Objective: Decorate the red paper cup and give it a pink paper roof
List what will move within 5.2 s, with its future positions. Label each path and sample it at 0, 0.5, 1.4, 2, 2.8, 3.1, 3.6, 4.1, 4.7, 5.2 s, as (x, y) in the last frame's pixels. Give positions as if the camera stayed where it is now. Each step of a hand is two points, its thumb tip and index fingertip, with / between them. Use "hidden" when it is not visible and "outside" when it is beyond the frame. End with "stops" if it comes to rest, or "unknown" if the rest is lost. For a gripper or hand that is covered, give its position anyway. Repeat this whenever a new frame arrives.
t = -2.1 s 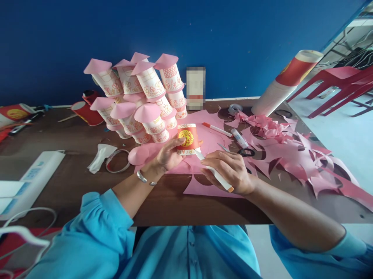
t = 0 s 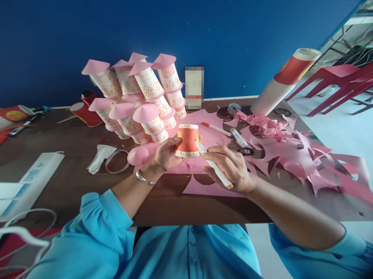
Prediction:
red paper cup: (188, 140) (187, 138) (187, 140) (187, 140) (192, 143) (189, 140) (195, 153) (187, 143) (192, 145) (195, 151)
white marker with orange cap: (215, 167) (215, 167) (213, 166) (213, 160) (215, 130) (219, 123) (207, 133) (202, 136) (207, 131) (207, 134)
left hand: (181, 137)/(194, 135) (181, 134)/(195, 133) (179, 133)/(191, 133) (182, 134)/(189, 133) (196, 148)/(192, 130) (199, 148)/(186, 128) (201, 161)/(198, 142) (194, 147)/(188, 131) (197, 148)/(190, 132) (188, 146)/(182, 132)
right hand: (205, 166)/(200, 156) (204, 166)/(200, 156) (204, 166)/(200, 156) (205, 161)/(199, 151) (209, 146)/(203, 129) (217, 139)/(207, 127) (209, 142)/(206, 139) (207, 143)/(202, 139) (213, 137)/(208, 136) (210, 140)/(212, 140)

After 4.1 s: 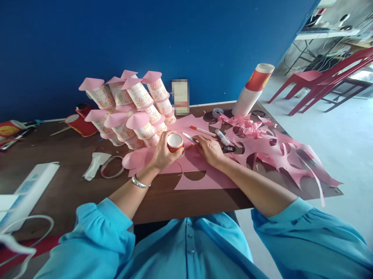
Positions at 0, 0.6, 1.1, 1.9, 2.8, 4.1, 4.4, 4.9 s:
white marker with orange cap: (191, 139) (195, 134) (195, 137) (189, 139) (188, 144) (199, 134) (201, 135) (204, 137)
left hand: (183, 148)/(176, 134) (185, 148)/(179, 135) (176, 146)/(170, 135) (171, 134)/(172, 132) (179, 140)/(178, 139) (172, 137)/(175, 132) (176, 141)/(177, 132) (182, 143)/(182, 133)
right hand: (196, 145)/(191, 141) (200, 139)/(197, 138) (198, 141)/(200, 141) (196, 144)/(195, 145) (192, 146)/(192, 146) (206, 140)/(202, 137) (192, 144)/(191, 134) (182, 161)/(184, 136)

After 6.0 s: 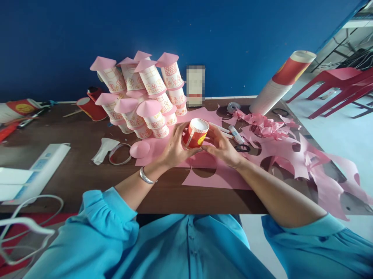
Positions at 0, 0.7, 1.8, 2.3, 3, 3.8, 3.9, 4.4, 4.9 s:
red paper cup: (196, 134) (195, 142) stops
clear glue tube with blue label: (236, 135) (236, 135) (236, 135) (236, 135) (246, 111) (228, 106) (259, 90) hidden (204, 109)
left hand: (204, 153)/(193, 123) (199, 149)/(192, 122) (179, 132)/(182, 133) (185, 137)/(185, 134) (181, 135)/(180, 131) (172, 132)/(174, 131) (175, 136)/(175, 133) (178, 146)/(179, 135) (187, 119)/(181, 124)
right hand: (202, 147)/(201, 122) (202, 147)/(199, 125) (229, 124)/(226, 127) (238, 127)/(237, 129) (235, 120)/(232, 116) (218, 123)/(216, 120) (232, 114)/(230, 110) (232, 115)/(225, 106) (202, 128)/(198, 116)

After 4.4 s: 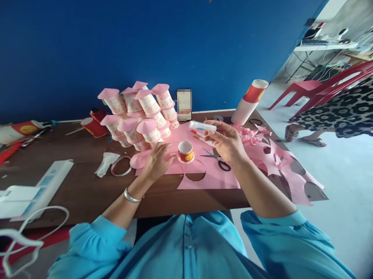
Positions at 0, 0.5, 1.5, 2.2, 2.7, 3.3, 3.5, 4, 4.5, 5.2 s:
clear glue tube with blue label: (203, 126) (180, 139) (185, 127) (196, 125) (180, 133) (172, 138) (174, 137) (178, 139) (190, 131) (183, 136)
left hand: (173, 156)/(173, 146) (176, 137)/(173, 139) (178, 134)/(175, 135) (185, 147)/(176, 126) (189, 144)/(186, 139) (188, 146)/(185, 143) (187, 145)/(184, 143) (187, 146)/(184, 144) (190, 159)/(185, 138) (191, 157)/(185, 141)
right hand: (208, 131)/(205, 124) (187, 142)/(185, 133) (191, 134)/(184, 135) (203, 131)/(198, 131) (199, 137)/(193, 136) (198, 139)/(196, 151) (198, 139)/(194, 151) (196, 141)/(194, 148) (211, 126)/(203, 133) (193, 142)/(197, 139)

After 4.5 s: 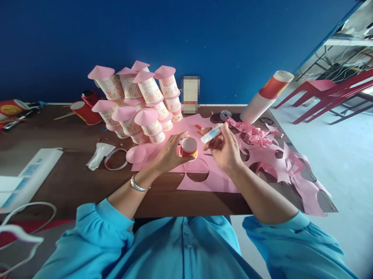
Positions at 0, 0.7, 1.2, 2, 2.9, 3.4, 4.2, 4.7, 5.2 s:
red paper cup: (188, 148) (187, 148) (187, 149) (185, 149) (181, 145) (181, 145) (180, 144) (182, 145) (184, 145)
clear glue tube with blue label: (212, 134) (209, 138) (209, 139) (209, 140) (203, 149) (200, 153) (200, 154) (195, 162) (194, 164)
left hand: (193, 157)/(188, 134) (194, 155)/(189, 137) (194, 157)/(189, 140) (196, 155)/(187, 138) (191, 149)/(182, 136) (189, 148)/(182, 136) (187, 147)/(180, 134) (181, 147)/(181, 135) (181, 147)/(184, 136)
right hand: (223, 123)/(212, 130) (201, 140)/(204, 138) (198, 141)/(203, 139) (199, 142)/(204, 140) (193, 150)/(197, 148) (190, 154)/(194, 152) (190, 153)/(193, 151) (186, 162)/(188, 158) (185, 165)/(186, 159)

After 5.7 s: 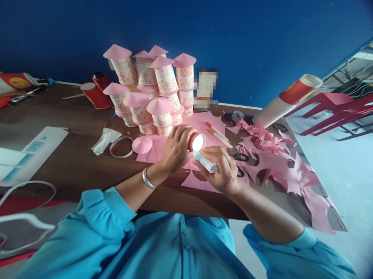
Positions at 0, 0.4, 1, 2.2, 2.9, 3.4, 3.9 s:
red paper cup: (196, 142) (197, 143) (199, 144) (200, 146) (199, 147) stops
clear glue tube with blue label: (206, 162) (209, 159) (210, 159) (208, 161) (214, 157) (214, 153) (214, 153)
left hand: (193, 140)/(197, 132) (194, 142)/(198, 134) (196, 143)/(199, 135) (197, 145)/(201, 138) (198, 146)/(203, 138) (198, 151)/(204, 143) (198, 150)/(203, 143)
right hand: (193, 161)/(198, 156) (197, 158)/(203, 154) (197, 157)/(203, 153) (196, 159)/(201, 156) (201, 155)/(207, 152) (203, 152)/(207, 149) (203, 152)/(206, 149)

